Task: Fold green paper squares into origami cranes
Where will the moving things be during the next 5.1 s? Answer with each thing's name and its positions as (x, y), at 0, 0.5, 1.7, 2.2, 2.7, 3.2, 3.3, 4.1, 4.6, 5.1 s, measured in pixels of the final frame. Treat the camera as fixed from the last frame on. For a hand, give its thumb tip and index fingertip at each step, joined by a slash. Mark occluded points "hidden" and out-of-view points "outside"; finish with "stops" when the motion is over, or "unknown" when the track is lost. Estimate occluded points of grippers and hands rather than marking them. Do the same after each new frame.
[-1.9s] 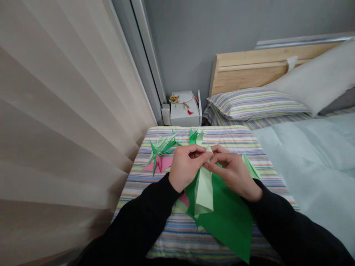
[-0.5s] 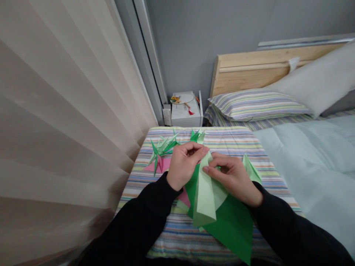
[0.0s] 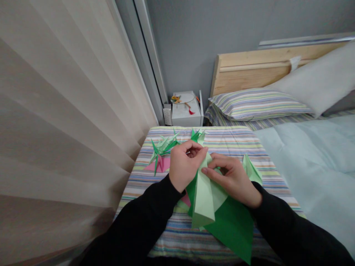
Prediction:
partly folded light green paper: (205, 191) (206, 190) (209, 174) (211, 165) (211, 164) (214, 161) stops
left hand: (208, 148)/(204, 154) (204, 142)/(202, 155) (211, 146)/(210, 150) (215, 156)/(212, 159) (214, 156)/(211, 161) (214, 153)/(210, 155) (212, 153)/(210, 155) (212, 154)/(210, 159) stops
right hand: (202, 169)/(207, 178) (203, 170)/(208, 180) (215, 154)/(215, 158) (217, 153)/(217, 157) (216, 154)/(218, 157) (216, 154)/(219, 160) (216, 155)/(218, 160) (216, 154)/(222, 161) (216, 153)/(220, 160) (215, 154)/(218, 160)

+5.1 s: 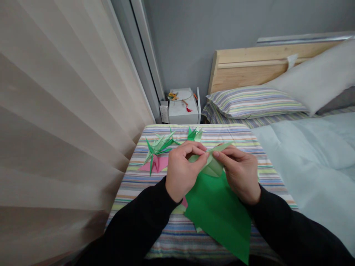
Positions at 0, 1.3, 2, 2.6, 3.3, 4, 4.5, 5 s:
partly folded light green paper: (211, 162) (211, 168) (204, 170) (204, 172) (203, 171) (198, 176) (198, 171) (202, 172)
left hand: (209, 153)/(206, 160) (210, 156)/(206, 160) (210, 162)/(202, 165) (209, 164)/(202, 167) (206, 163)/(200, 165) (202, 167)/(196, 170) (203, 164)/(202, 165) (202, 165)/(200, 169)
right hand: (212, 153)/(215, 159) (212, 154)/(219, 160) (207, 161)/(211, 164) (212, 156)/(222, 165) (240, 140)/(239, 150) (210, 170)/(213, 166) (212, 165)/(210, 164) (211, 168)/(218, 170)

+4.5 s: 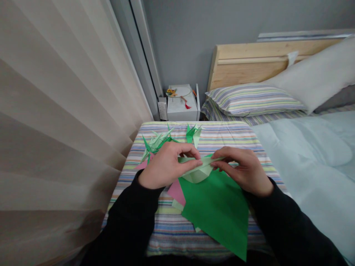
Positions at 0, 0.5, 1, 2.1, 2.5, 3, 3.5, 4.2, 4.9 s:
right hand: (211, 163)/(210, 162) (211, 167)/(218, 168) (210, 165)/(218, 168) (211, 160)/(220, 159) (209, 162)/(214, 163) (211, 158)/(217, 164) (210, 160)/(217, 165) (216, 151)/(228, 147) (217, 153)/(221, 156)

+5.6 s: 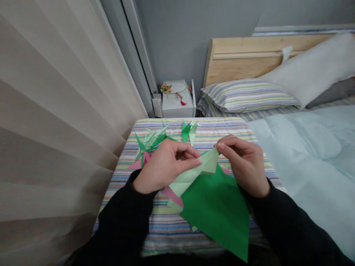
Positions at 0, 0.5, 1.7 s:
partly folded light green paper: (198, 168) (205, 177) (214, 199)
left hand: (204, 162)/(202, 161) (215, 164)/(203, 163) (204, 148)/(198, 154)
right hand: (217, 145)/(218, 150) (208, 151)/(212, 159) (201, 165)/(206, 172)

